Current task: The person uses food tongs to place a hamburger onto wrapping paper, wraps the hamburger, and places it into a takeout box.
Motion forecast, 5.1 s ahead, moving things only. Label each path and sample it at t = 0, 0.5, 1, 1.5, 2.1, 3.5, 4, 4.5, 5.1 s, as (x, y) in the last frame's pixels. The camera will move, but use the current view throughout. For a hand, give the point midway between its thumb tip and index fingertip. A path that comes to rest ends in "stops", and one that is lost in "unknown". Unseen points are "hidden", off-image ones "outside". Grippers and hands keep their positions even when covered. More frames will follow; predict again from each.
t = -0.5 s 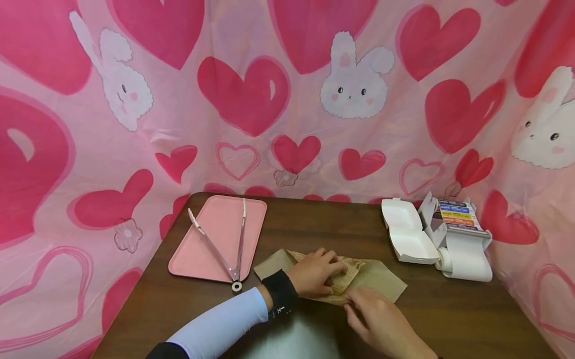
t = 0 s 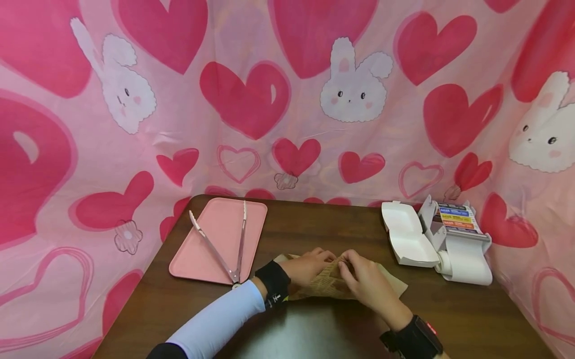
left hand: (331, 278) (329, 251) (335, 273) (333, 279) (329, 284) (326, 287) (325, 289) (327, 288) (335, 292)
right hand: (337, 267) (342, 251) (337, 253) (335, 257) (335, 263) (343, 288) stops

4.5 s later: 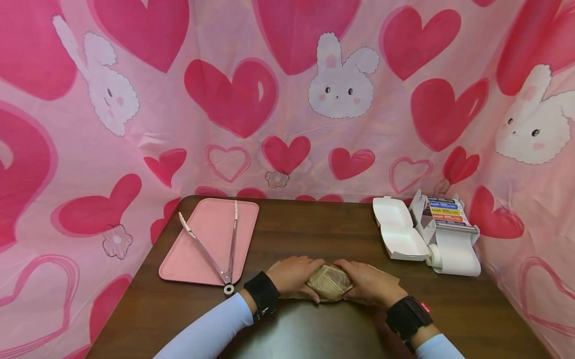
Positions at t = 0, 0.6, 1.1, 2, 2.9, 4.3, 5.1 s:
right hand: (336, 285) (336, 284) (337, 285) (391, 283) (347, 268) (333, 282) (333, 284)

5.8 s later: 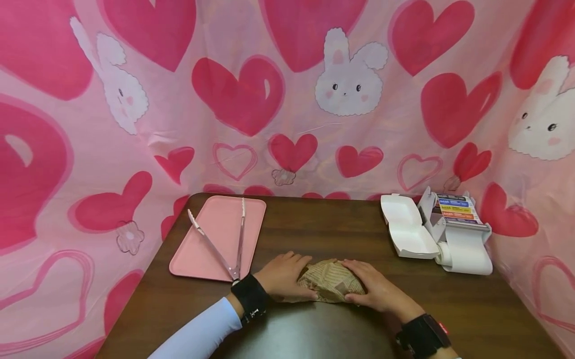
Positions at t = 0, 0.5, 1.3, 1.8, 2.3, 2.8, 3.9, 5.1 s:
hamburger in brown wrapping paper: (332, 279) (328, 281) (328, 281) (331, 281) (336, 282) (333, 282) (345, 281) (344, 282)
left hand: (311, 278) (286, 267) (288, 264) (306, 253) (323, 250) (306, 259) (335, 266) (333, 270)

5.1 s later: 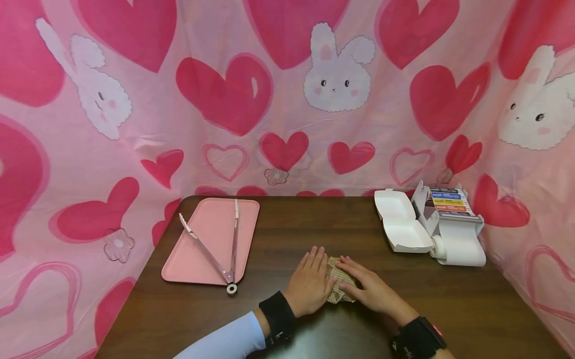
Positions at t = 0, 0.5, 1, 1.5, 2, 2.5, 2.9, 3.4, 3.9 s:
left hand: (328, 269) (332, 277) stops
right hand: (335, 277) (335, 277) (335, 278) (337, 278) (363, 268) (429, 252) (462, 245) (481, 243) (482, 246)

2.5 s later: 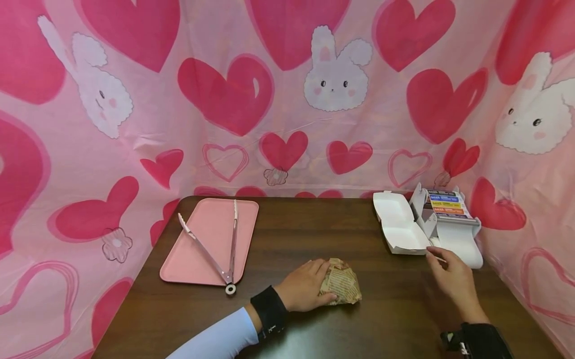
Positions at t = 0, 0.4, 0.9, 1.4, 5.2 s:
right hand: (428, 254) (460, 247) (478, 245) (479, 248) (482, 229)

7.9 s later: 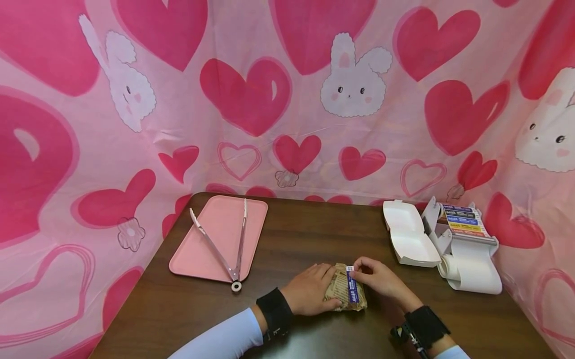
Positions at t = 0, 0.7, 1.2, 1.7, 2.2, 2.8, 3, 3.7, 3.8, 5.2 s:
right hand: (349, 274) (348, 276) (345, 287) (345, 289) (346, 290) (347, 288) (349, 286) (351, 284) (351, 284) (404, 263)

